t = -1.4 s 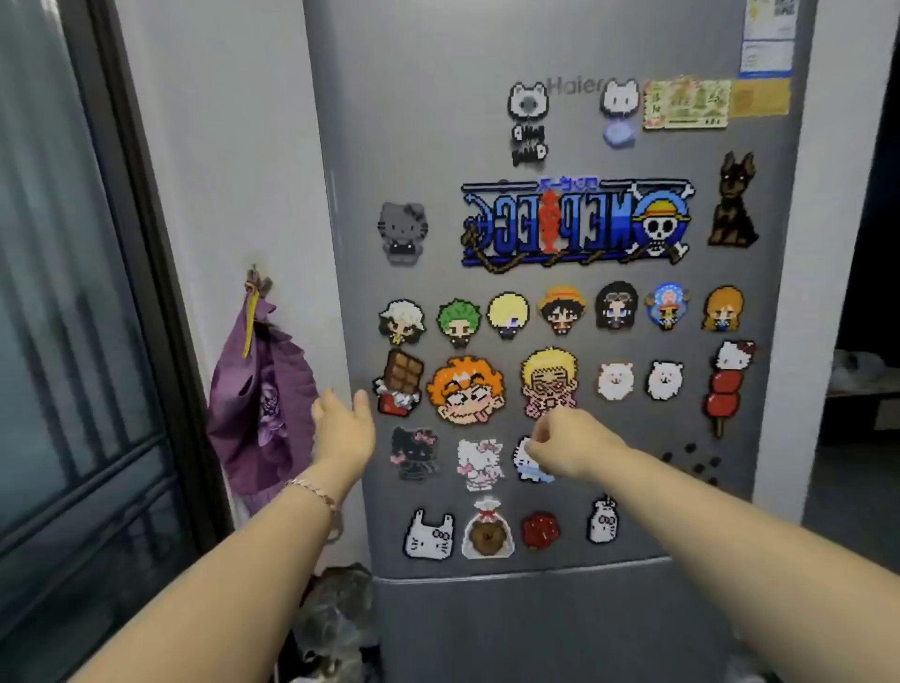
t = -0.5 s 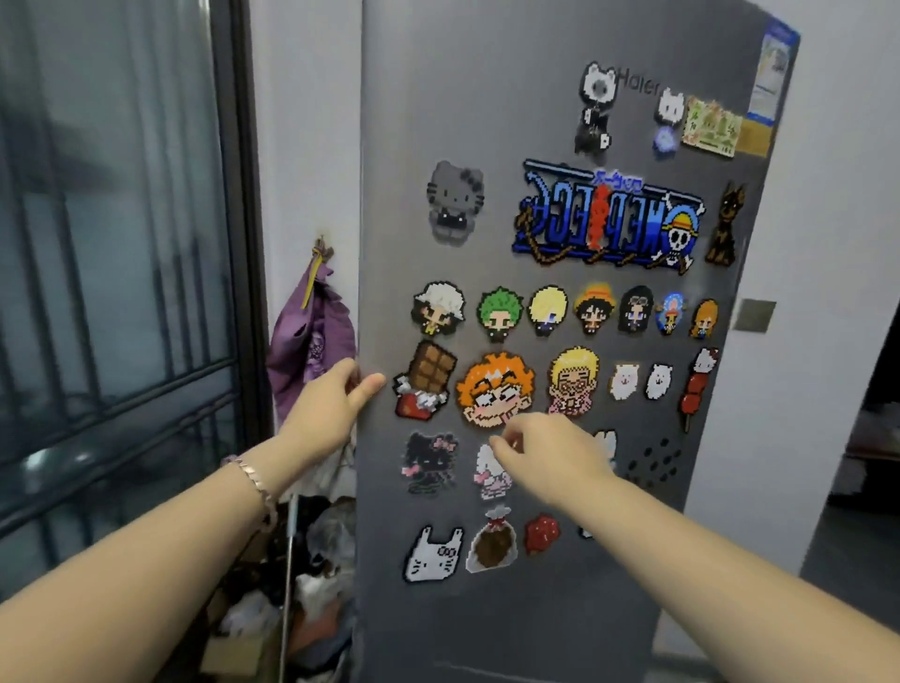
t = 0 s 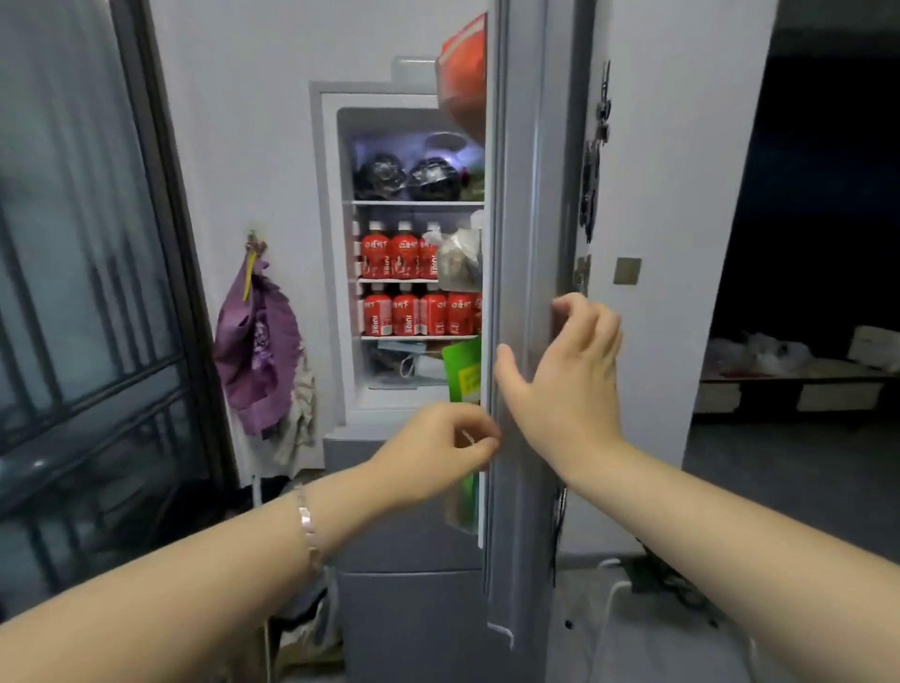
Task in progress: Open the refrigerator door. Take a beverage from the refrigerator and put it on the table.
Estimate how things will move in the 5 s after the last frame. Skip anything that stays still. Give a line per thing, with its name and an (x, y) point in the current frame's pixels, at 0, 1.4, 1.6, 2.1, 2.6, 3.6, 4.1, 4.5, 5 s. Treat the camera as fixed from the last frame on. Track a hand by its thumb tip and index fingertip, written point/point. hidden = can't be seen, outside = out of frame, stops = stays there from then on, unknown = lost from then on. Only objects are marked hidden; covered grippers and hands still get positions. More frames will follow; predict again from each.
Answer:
gray refrigerator door with magnets: (534, 317) (702, 288) (702, 288) (702, 288) hidden hidden hidden hidden hidden
bunch of three red juice bottles: (402, 253) (402, 253) (402, 253) (402, 253) (415, 253) (408, 255) (407, 261) (393, 294) (350, 405)
left hand: (494, 440)/(503, 446) (555, 377)/(556, 390) (474, 346)/(478, 358) (414, 270)/(401, 255) (432, 243)/(399, 233) (410, 243)/(405, 236) (407, 253)/(402, 242) (395, 285)/(385, 275) (371, 394)/(295, 397)
right hand: (501, 347)/(551, 306) (649, 384)/(630, 388) (548, 365)/(544, 371) (437, 277)/(442, 266) (418, 259)/(429, 234) (412, 250)/(412, 243) (414, 257)/(414, 244) (398, 297)/(396, 277) (362, 409)/(317, 382)

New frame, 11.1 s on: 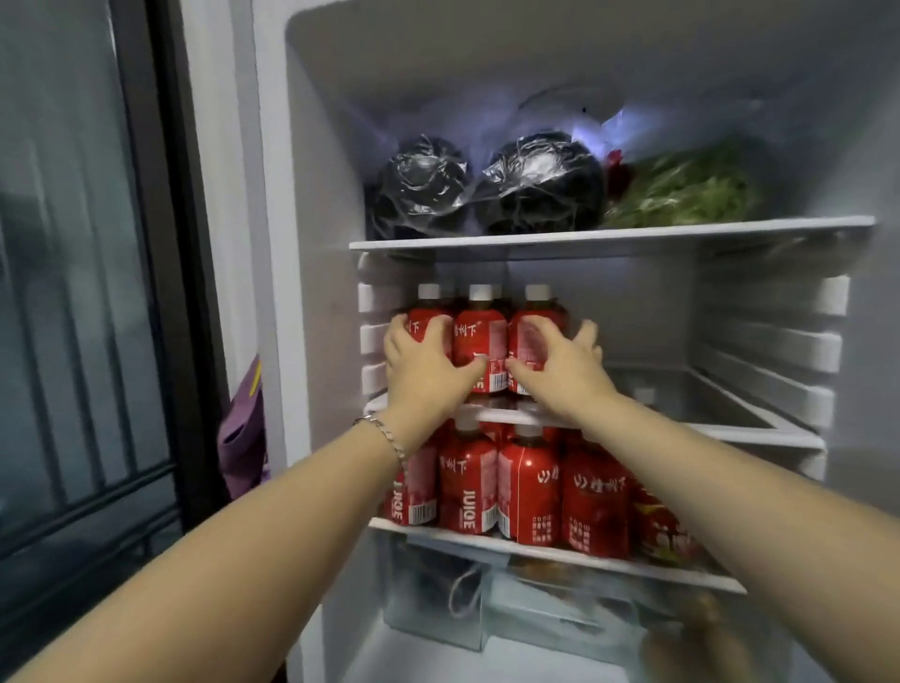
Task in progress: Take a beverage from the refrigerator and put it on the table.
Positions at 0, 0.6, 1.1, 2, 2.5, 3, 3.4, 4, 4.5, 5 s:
bunch of three red juice bottles: (481, 345) (475, 346) (460, 347) (445, 370) hidden hidden hidden hidden hidden hidden
left hand: (482, 353)/(448, 317) (500, 334)/(470, 316) (471, 342)/(436, 313) (452, 374)/(432, 331) outside unknown
right hand: (510, 356)/(524, 314) (498, 347)/(530, 294) (475, 347)/(478, 327) (454, 371)/(471, 327) outside/(64, 678) unknown

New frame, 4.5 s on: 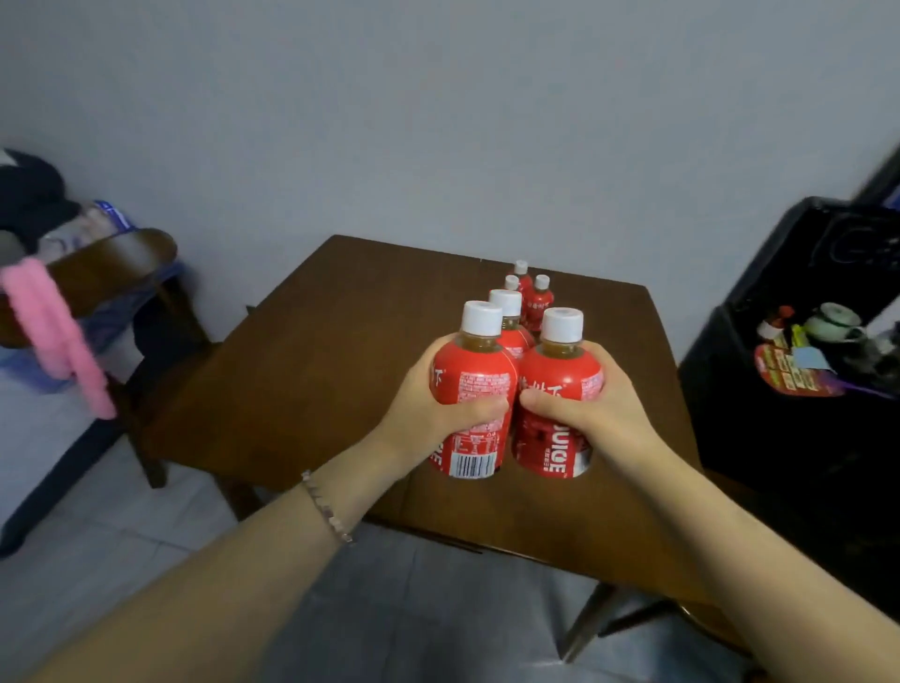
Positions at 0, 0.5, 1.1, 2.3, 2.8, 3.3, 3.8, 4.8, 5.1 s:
bunch of three red juice bottles: (513, 397) (429, 265) (431, 261) (455, 270) (449, 261) hidden hidden hidden hidden
left hand: (509, 414)/(487, 352) (431, 294)/(431, 268) (431, 305)/(437, 281) (448, 307)/(435, 296) (503, 327)/(496, 333) outside unknown
right hand: (520, 394)/(549, 337) (438, 292)/(460, 276) (434, 298)/(458, 282) (468, 308)/(493, 291) (507, 336)/(514, 344) outside unknown

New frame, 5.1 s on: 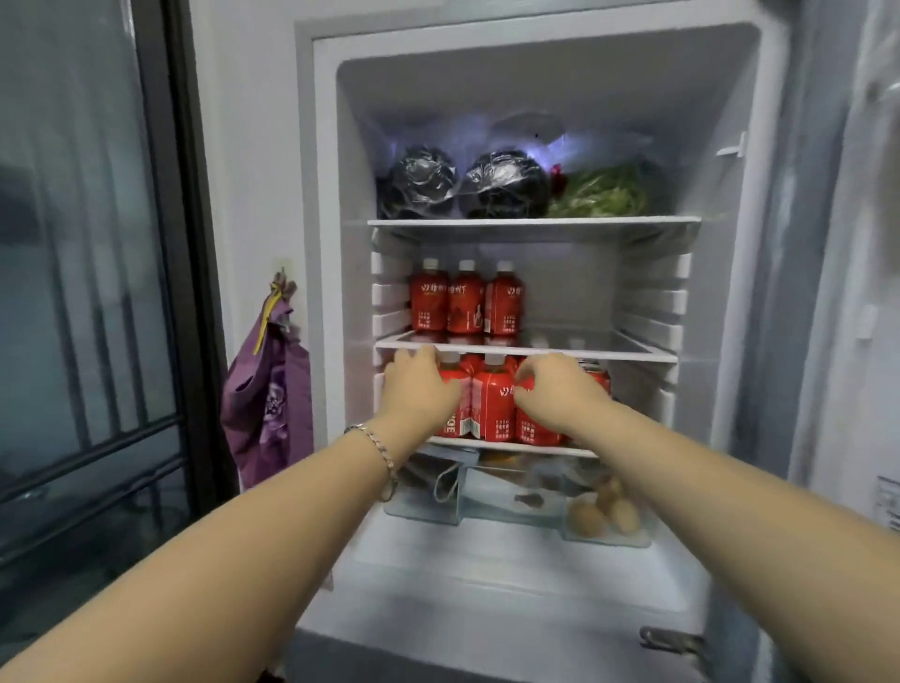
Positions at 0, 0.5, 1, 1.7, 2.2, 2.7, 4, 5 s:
bunch of three red juice bottles: (467, 300) (467, 300) (471, 297) (463, 296) (464, 292) (425, 324) hidden hidden
left hand: (458, 377)/(445, 358) (490, 298)/(459, 271) (489, 291)/(460, 281) (469, 289)/(439, 273) (472, 289)/(455, 276) (419, 320)/(397, 301) unknown
right hand: (518, 387)/(514, 384) (485, 302)/(509, 270) (485, 309)/(494, 292) (471, 298)/(470, 287) (471, 293)/(481, 278) (422, 331)/(427, 302) unknown

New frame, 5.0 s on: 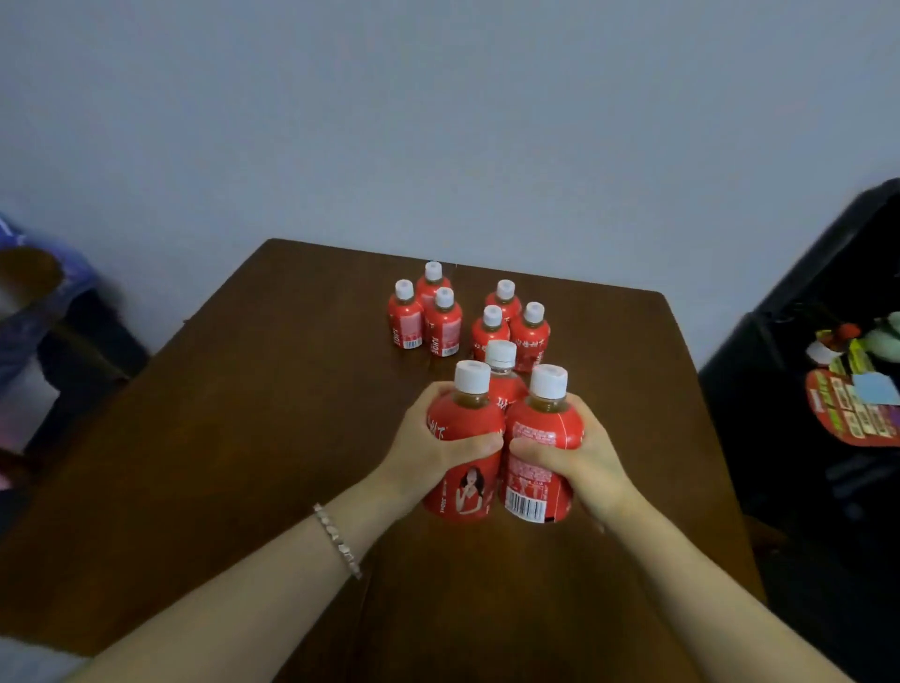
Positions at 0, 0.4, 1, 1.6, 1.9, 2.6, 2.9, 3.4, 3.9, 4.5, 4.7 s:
bunch of three red juice bottles: (503, 441) (449, 360) (451, 362) (459, 358) (457, 355) (426, 360) (426, 360) hidden hidden hidden hidden
left hand: (502, 444)/(478, 387) (447, 390)/(445, 349) (452, 399)/(433, 357) (458, 395)/(433, 351) (448, 387)/(408, 351) (521, 460)/(491, 472) outside unknown
right hand: (509, 458)/(528, 397) (458, 390)/(470, 358) (446, 412)/(479, 372) (457, 391)/(488, 368) (469, 390)/(503, 384) (569, 520)/(572, 512) outside unknown

